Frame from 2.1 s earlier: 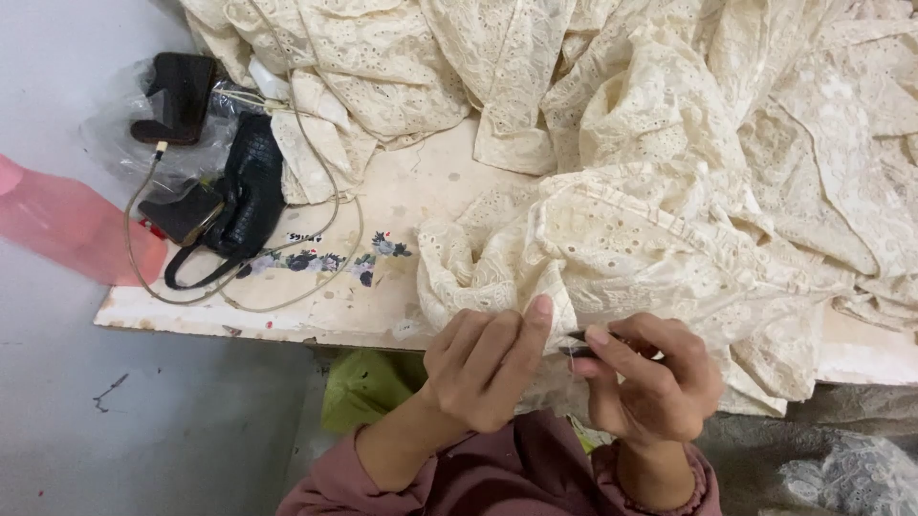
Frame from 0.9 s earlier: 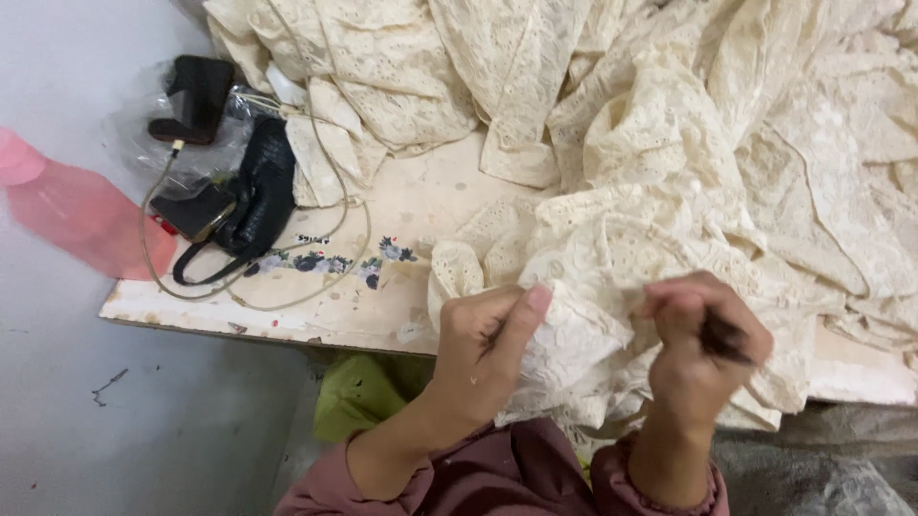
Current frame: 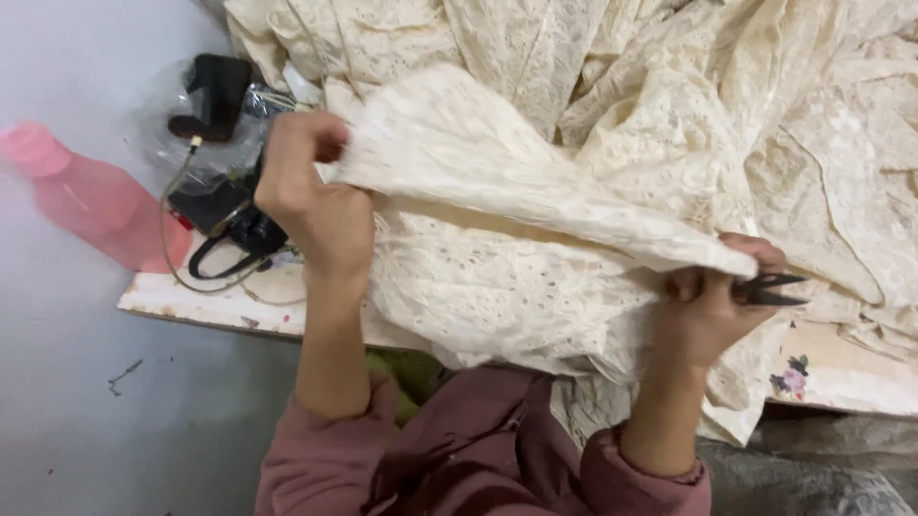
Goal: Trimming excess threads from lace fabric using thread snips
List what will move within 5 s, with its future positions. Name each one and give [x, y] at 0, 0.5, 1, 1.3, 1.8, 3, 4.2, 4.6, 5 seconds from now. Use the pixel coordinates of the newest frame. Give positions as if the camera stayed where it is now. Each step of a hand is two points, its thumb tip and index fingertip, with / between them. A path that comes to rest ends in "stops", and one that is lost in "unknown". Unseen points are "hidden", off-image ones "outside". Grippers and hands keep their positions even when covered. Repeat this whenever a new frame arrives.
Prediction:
black thread snips: [760, 290] [823, 265] [684, 254] [682, 357] [751, 326] [782, 491] [594, 349] [772, 321] [890, 350]
cream lace garment: [545, 258] [587, 312] [590, 273] [603, 242] [567, 248] [598, 261] [594, 260] [594, 287] [620, 297]
left hand: [324, 176]/[352, 146] [485, 260]/[442, 302] [593, 371]/[570, 318] [576, 331]/[556, 287] [544, 300]/[556, 292] [558, 303]/[543, 312] [508, 284]/[505, 296] [457, 264]/[467, 257] [478, 275]/[468, 269]
right hand: [720, 244]/[730, 260] [774, 238]/[809, 236] [650, 213]/[648, 229] [651, 317]/[643, 317] [737, 277]/[721, 296] [747, 446]/[722, 485] [558, 326]/[582, 297] [731, 296]/[750, 327] [853, 310]/[847, 327]

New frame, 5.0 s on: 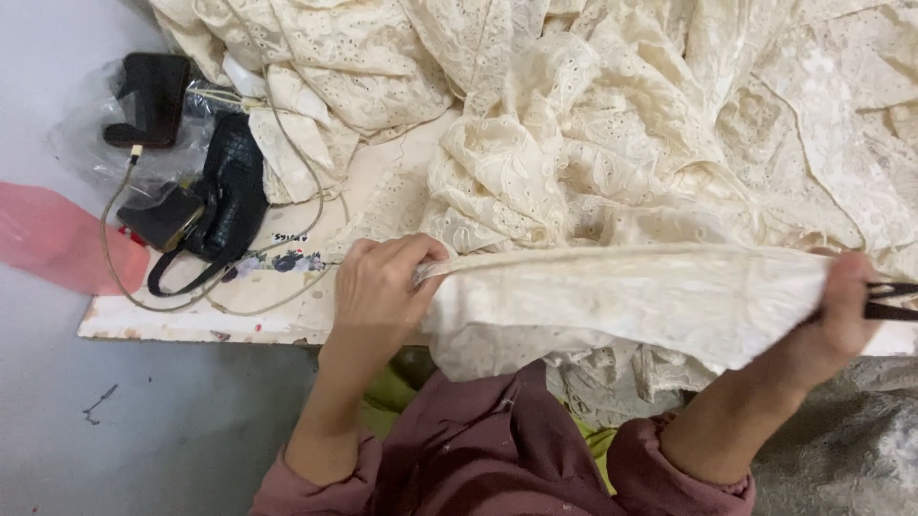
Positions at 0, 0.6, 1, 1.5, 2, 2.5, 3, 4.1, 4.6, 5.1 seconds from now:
black thread snips: [882, 301] [819, 263] [559, 271] [656, 278] [832, 316] [791, 417] [685, 407] [680, 286] [611, 313] [739, 498]
cream lace garment: [602, 272] [558, 273] [538, 283] [540, 294] [584, 292] [571, 244] [537, 249] [513, 279] [536, 258] [605, 415]
left hand: [451, 265]/[440, 259] [404, 247]/[397, 285] [441, 271]/[443, 302] [506, 292]/[488, 279] [571, 334]/[571, 288] [501, 264]/[496, 263] [561, 399]/[550, 399] [489, 299]/[412, 214] [520, 295]/[514, 276] [583, 466]/[588, 413]
right hand: [843, 263]/[838, 281] [789, 225]/[800, 237] [527, 277]/[529, 257] [633, 279]/[617, 270] [778, 285]/[756, 295] [725, 374]/[782, 335] [639, 400]/[620, 385] [639, 263]/[684, 217] [580, 297]/[574, 261] [672, 496]/[691, 406]

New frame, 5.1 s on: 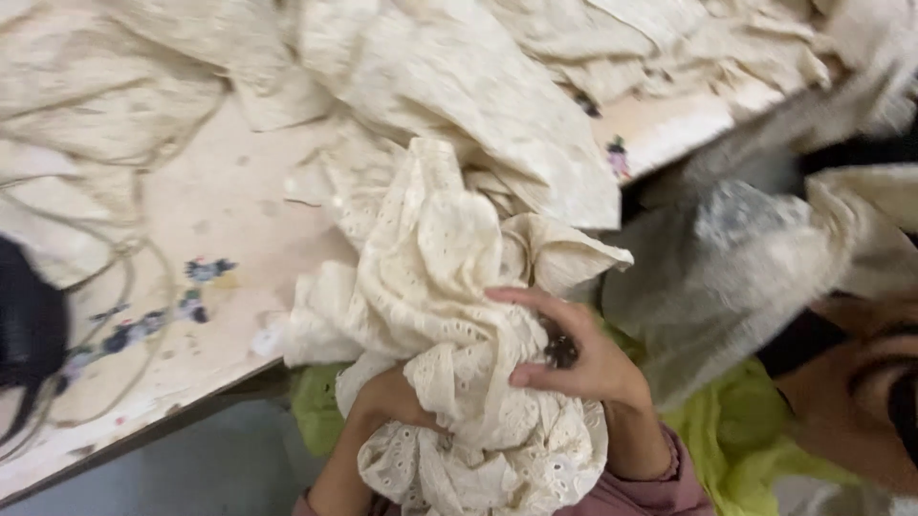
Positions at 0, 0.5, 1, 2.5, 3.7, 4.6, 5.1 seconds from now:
black thread snips: [559, 347] [708, 432] [819, 432] [374, 254] [445, 213] [484, 95] [546, 133]
cream lace garment: [452, 337] [599, 420] [721, 436] hidden hidden hidden hidden
cream lace garment: [466, 107] [466, 107] [466, 107] [337, 203] [401, 204] [388, 206] [413, 231]
left hand: [470, 390]/[464, 338] [581, 487]/[583, 381] [609, 398]/[631, 364] [169, 234]/[124, 202] [281, 241]/[274, 201] [245, 334]/[234, 297] [371, 326]/[266, 223]
right hand: [507, 382]/[493, 289] [678, 421]/[669, 384] [776, 416]/[798, 378] [339, 273]/[323, 250] [410, 212]/[410, 198] [478, 57]/[434, 13] [501, 134]/[499, 109]

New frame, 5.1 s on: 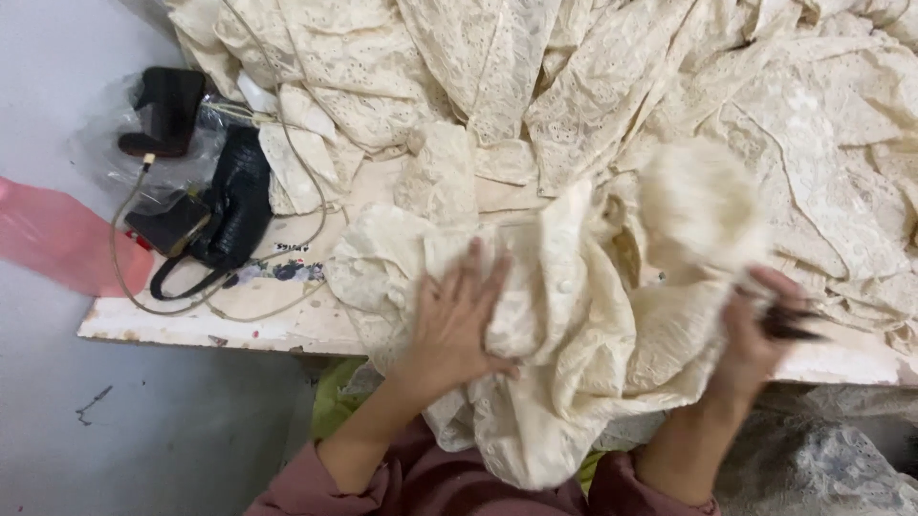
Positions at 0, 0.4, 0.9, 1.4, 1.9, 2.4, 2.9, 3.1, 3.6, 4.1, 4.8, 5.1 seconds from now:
black thread snips: [783, 324] [694, 391] [748, 366] [614, 346] [589, 416] [724, 446] [647, 417] [608, 372] [709, 399] [585, 382] [553, 367] [641, 363]
cream lace garment: [559, 308] [520, 284] [521, 306] [493, 286] [530, 258] [546, 288] [538, 295] [497, 269] [530, 308] [523, 295] [500, 278] [501, 279]
left hand: [531, 382]/[502, 257] [500, 269]/[469, 223] [436, 372]/[412, 322] [471, 369]/[468, 309] [460, 241]/[458, 231] [552, 416]/[574, 397] [449, 207]/[439, 212] [354, 156]/[310, 141] [475, 350]/[481, 336] [472, 331]/[416, 284] [401, 276]/[411, 244] [510, 305]/[513, 308]
right hand: [732, 297]/[749, 281] [628, 376]/[642, 362] [696, 328]/[697, 306] [578, 331]/[583, 333] [551, 395]/[596, 347] [677, 400]/[707, 400] [635, 384]/[667, 376] [600, 360]/[607, 338] [684, 348]/[745, 355] [562, 365]/[531, 345] [535, 347]/[527, 327] [625, 336]/[617, 337]

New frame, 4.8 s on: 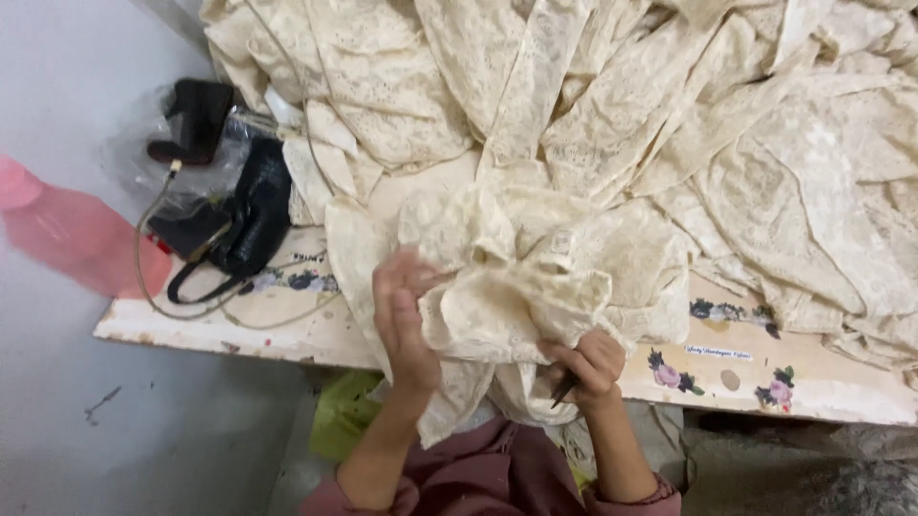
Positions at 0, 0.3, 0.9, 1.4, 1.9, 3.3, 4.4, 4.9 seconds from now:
black thread snips: [565, 386] [655, 386] [660, 376] [732, 397] [703, 353] [710, 348] [621, 374] [722, 418]
cream lace garment: [516, 294] [518, 295] [534, 296] [539, 310] [530, 295] [535, 312] stops
left hand: [420, 288]/[430, 257] [527, 322]/[530, 325] [578, 341]/[574, 313] [483, 327]/[489, 349] [614, 430]/[618, 395] [552, 326]/[553, 357] [582, 357]/[565, 387] [486, 323]/[487, 333]
right hand: [548, 365]/[540, 344] [640, 358]/[631, 358] [605, 350]/[591, 349] [731, 329]/[720, 332] [676, 315]/[678, 326] [663, 345]/[668, 304] [627, 381]/[627, 363] [716, 362]/[707, 379]

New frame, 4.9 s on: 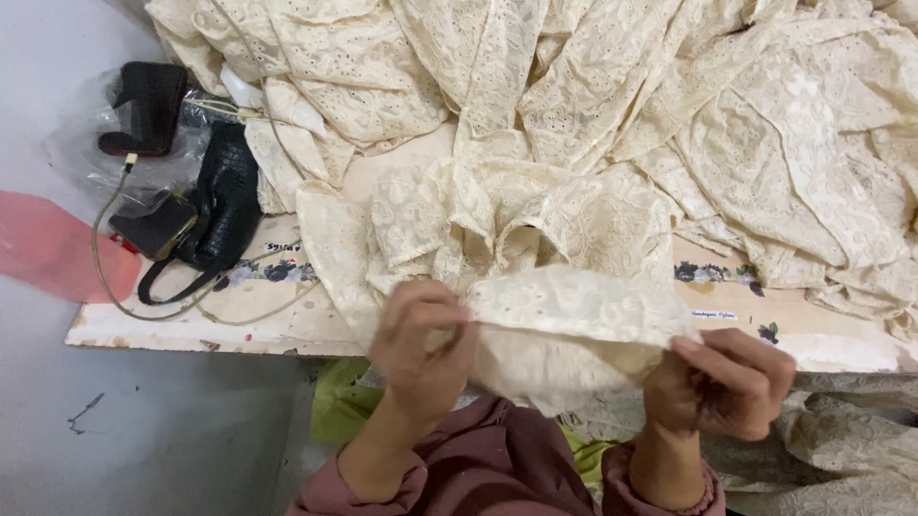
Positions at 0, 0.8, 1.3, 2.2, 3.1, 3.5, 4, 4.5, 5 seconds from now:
black thread snips: [703, 380] [726, 328] [698, 330] [688, 333] [736, 327] [732, 344] [727, 337] [730, 367] [752, 315]
left hand: [462, 302]/[462, 313] [459, 287]/[498, 297] [448, 269]/[474, 278] [545, 307]/[549, 317] [452, 292]/[470, 296] [505, 326]/[502, 303] [536, 342]/[507, 327] [568, 372]/[546, 327] [422, 224]/[425, 218]
right hand: [695, 325]/[687, 343] [667, 344]/[656, 348] [730, 294]/[712, 283] [629, 331]/[632, 359] [688, 324]/[692, 310] [681, 345]/[690, 326] [696, 314]/[711, 319] [658, 338]/[671, 329] [718, 258]/[733, 262]

